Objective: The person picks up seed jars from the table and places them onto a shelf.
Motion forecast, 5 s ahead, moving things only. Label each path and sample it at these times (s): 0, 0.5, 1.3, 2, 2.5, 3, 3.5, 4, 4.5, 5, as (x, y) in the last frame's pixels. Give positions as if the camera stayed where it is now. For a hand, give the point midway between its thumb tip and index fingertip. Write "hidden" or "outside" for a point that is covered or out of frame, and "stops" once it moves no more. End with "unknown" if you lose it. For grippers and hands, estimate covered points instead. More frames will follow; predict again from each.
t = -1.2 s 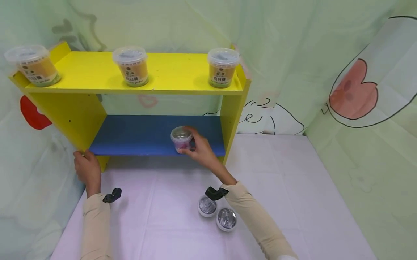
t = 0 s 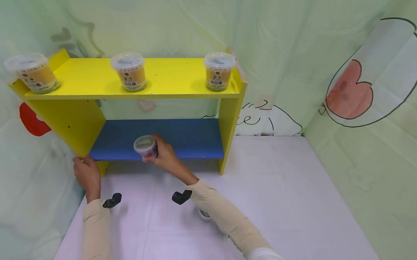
small seed jar with purple label: (146, 148) (135, 149) (125, 149) (125, 150) (121, 148) (116, 148) (111, 147) (103, 147) (101, 147) (98, 147)
right hand: (157, 148) (145, 150) (137, 149) (140, 151) (137, 151) (133, 152) (131, 153) (125, 155) (124, 156) (121, 158)

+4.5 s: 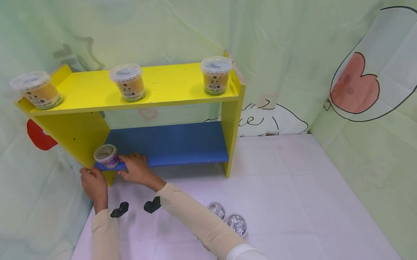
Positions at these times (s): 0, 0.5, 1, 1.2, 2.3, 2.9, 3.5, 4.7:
right hand: (128, 163) (126, 165) (125, 168) (124, 169) (137, 168) (156, 166) (171, 166) (207, 195)

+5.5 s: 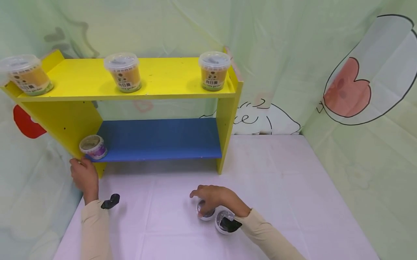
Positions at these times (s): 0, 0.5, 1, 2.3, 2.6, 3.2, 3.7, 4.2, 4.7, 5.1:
small seed jar with purple label: (206, 210) (206, 210) (204, 210) (202, 205) (202, 204) (200, 199) (197, 186) (196, 170) (195, 165) (194, 161)
right hand: (205, 206) (209, 214) (213, 212) (211, 206) (211, 205) (209, 200) (206, 186) (205, 168) (204, 163) (202, 159)

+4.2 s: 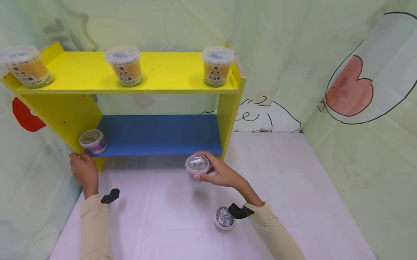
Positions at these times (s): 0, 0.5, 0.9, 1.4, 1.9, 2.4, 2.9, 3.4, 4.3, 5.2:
small seed jar with purple label: (197, 167) (197, 162) (196, 157) (190, 150) (177, 143) (160, 140) (154, 139) (150, 139) (147, 140) (145, 140)
right hand: (205, 165) (204, 159) (203, 155) (200, 148) (187, 142) (171, 139) (165, 138) (160, 138) (158, 139) (156, 139)

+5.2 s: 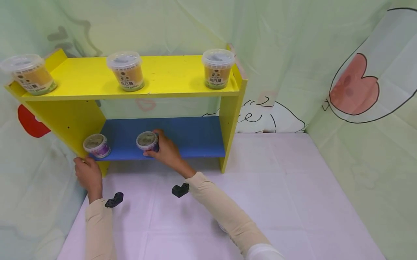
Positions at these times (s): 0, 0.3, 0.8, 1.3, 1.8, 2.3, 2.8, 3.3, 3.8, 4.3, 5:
small seed jar with purple label: (223, 226) (223, 226) (223, 226) (223, 226) (223, 226) (223, 226) (223, 226) (223, 226) (223, 226) (229, 222) (229, 216)
right hand: (159, 142) (161, 141) (167, 144) (176, 149) (195, 160) (214, 168) (226, 185) (233, 208) (235, 221) (235, 221) (235, 210)

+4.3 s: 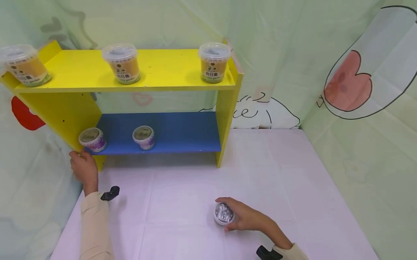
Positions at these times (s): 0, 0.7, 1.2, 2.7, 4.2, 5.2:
small seed jar with purple label: (224, 213) (224, 207) (225, 193) (214, 151) (204, 134) (204, 134)
right hand: (230, 214) (231, 204) (233, 188) (224, 149) (210, 135) (212, 138)

